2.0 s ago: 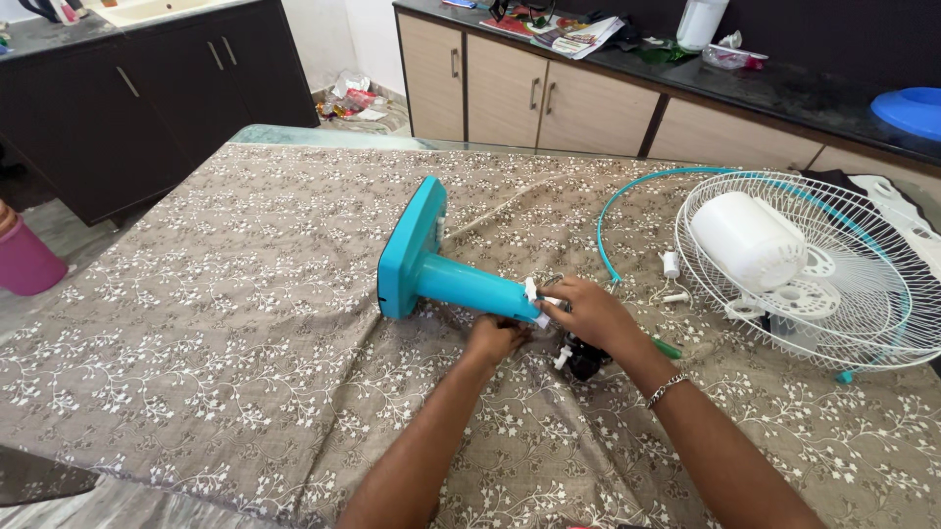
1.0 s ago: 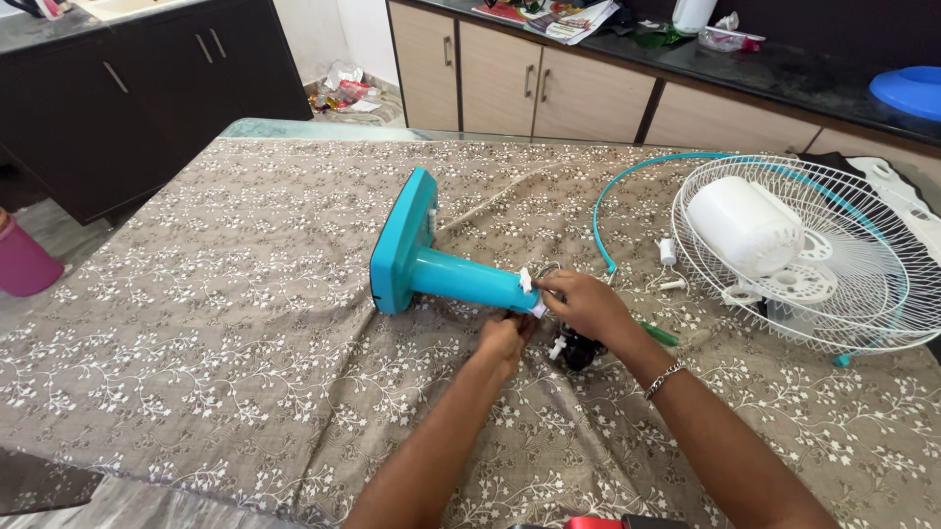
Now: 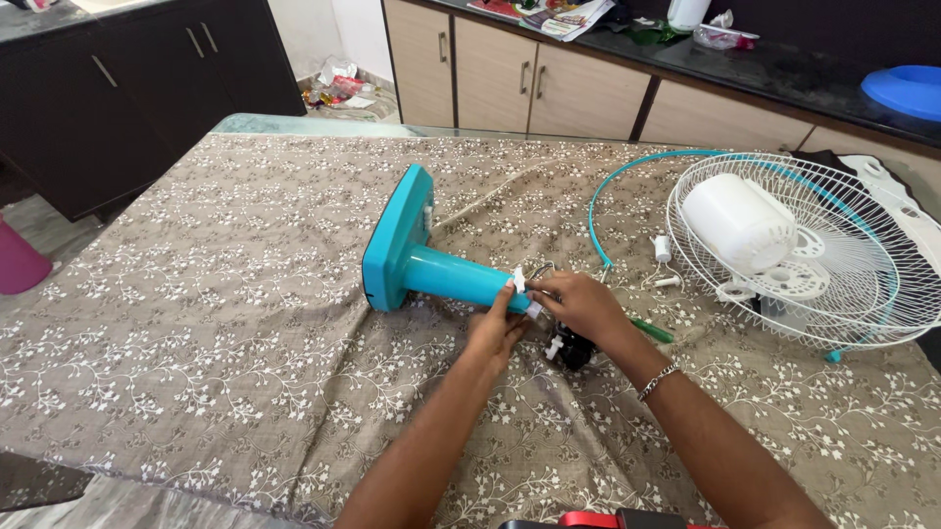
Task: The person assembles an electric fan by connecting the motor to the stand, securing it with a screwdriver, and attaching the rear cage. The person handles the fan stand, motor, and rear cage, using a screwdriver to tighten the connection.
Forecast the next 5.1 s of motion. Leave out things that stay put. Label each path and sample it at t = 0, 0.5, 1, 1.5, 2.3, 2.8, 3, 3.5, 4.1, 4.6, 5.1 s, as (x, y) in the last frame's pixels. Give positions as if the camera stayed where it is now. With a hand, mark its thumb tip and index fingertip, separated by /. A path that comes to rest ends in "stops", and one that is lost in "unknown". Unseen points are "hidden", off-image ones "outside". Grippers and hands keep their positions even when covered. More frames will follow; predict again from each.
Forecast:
left hand: (509, 288)/(514, 295) (512, 285)/(516, 294) (511, 286)/(514, 288) (510, 303)/(513, 300) stops
right hand: (534, 297)/(531, 285) (568, 268)/(568, 262) (631, 254)/(620, 245) (533, 307)/(531, 292) (523, 316)/(523, 306) (524, 313)/(523, 302) (522, 313)/(524, 303) (523, 312)/(530, 297) (521, 319)/(532, 305) (520, 321)/(528, 309) (519, 323)/(533, 314)

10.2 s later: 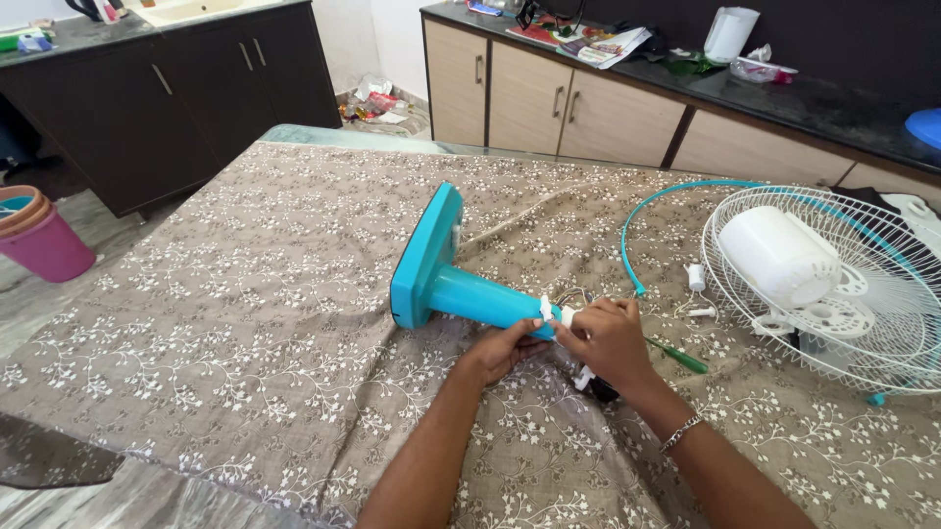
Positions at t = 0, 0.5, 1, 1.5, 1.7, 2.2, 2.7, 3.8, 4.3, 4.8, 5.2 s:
teal fan stand: (451, 289) (454, 283) (459, 277) (467, 254) (464, 249) (446, 298) (463, 293) (461, 289) stops
black and metal fan motor: (600, 385) (600, 385) (647, 373) (634, 359) (642, 343) (658, 333) (642, 336) stops
green-handled screwdriver: (675, 354) (675, 354) (675, 354) (675, 354) (675, 354) hidden hidden (678, 354) (658, 296) (618, 283) (623, 288)
left hand: (537, 321)/(545, 323) (538, 319)/(544, 316) (537, 332)/(533, 301) (545, 317)/(525, 278) (550, 307)/(517, 269) (538, 290)/(529, 276) (540, 299)/(534, 295) (549, 324)/(552, 309) (515, 283)/(530, 289) (509, 289)/(537, 290) (523, 295)/(550, 299)
right hand: (556, 332)/(574, 332) (621, 397)/(627, 309) (605, 402)/(597, 348) (615, 385)/(614, 346) (618, 368)/(633, 330) (659, 297)/(649, 270) (645, 298)/(627, 302) (669, 358)/(678, 351) (639, 303)/(637, 295) (597, 296)/(597, 287) (600, 299)/(601, 291)

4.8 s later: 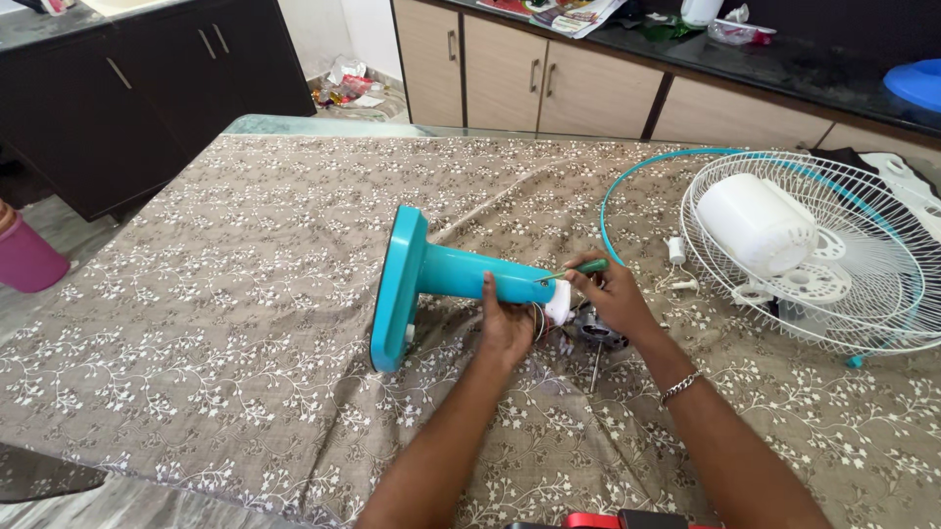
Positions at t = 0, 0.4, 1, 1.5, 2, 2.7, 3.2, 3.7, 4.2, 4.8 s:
green-handled screwdriver: (579, 269) (583, 276) (592, 284) (569, 289) (563, 288) (565, 296) (560, 289) (564, 292) (563, 284) (563, 292)
left hand: (482, 277)/(512, 275) (497, 281)/(526, 283) (504, 281)/(504, 277) (500, 286)/(514, 281) (493, 280)/(529, 291) (492, 279)/(516, 277) (496, 280)/(514, 277) (490, 275)/(518, 281) (494, 276)/(520, 281) (498, 278)/(514, 276)
right hand: (570, 278)/(570, 269) (573, 281)/(573, 273) (581, 290)/(580, 280) (553, 299)/(560, 282) (567, 296)/(565, 271) (556, 308)/(559, 288) (565, 301)/(559, 277) (569, 302)/(563, 281) (566, 294)/(561, 272) (556, 303)/(551, 289)

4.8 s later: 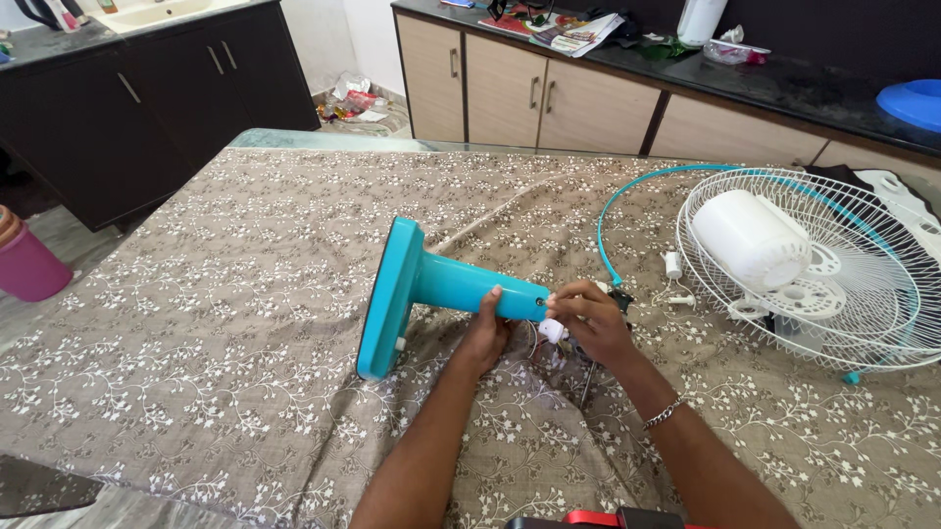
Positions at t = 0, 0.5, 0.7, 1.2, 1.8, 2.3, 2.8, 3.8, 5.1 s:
right hand: (552, 314)/(547, 301) (557, 312)/(556, 292) (561, 308)/(557, 289) (551, 317)/(550, 298) (561, 326)/(565, 299) (548, 315)/(544, 304) (561, 305)/(560, 283) (553, 311)/(553, 287) (560, 315)/(557, 292)

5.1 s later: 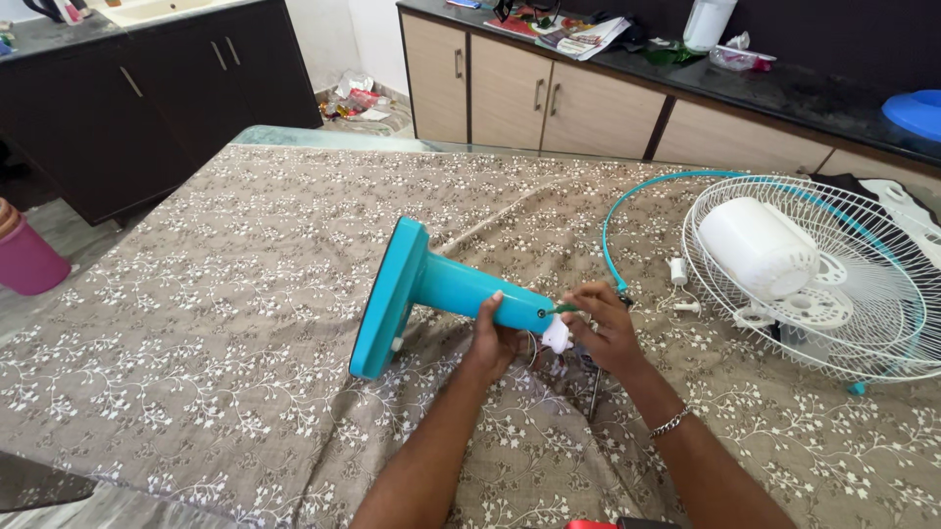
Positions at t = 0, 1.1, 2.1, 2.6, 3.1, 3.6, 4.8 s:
right hand: (567, 321)/(564, 297) (562, 320)/(561, 293) (571, 310)/(566, 287) (563, 317)/(561, 295) (564, 311)/(568, 295) (562, 315)/(560, 288) (567, 309)/(571, 274)

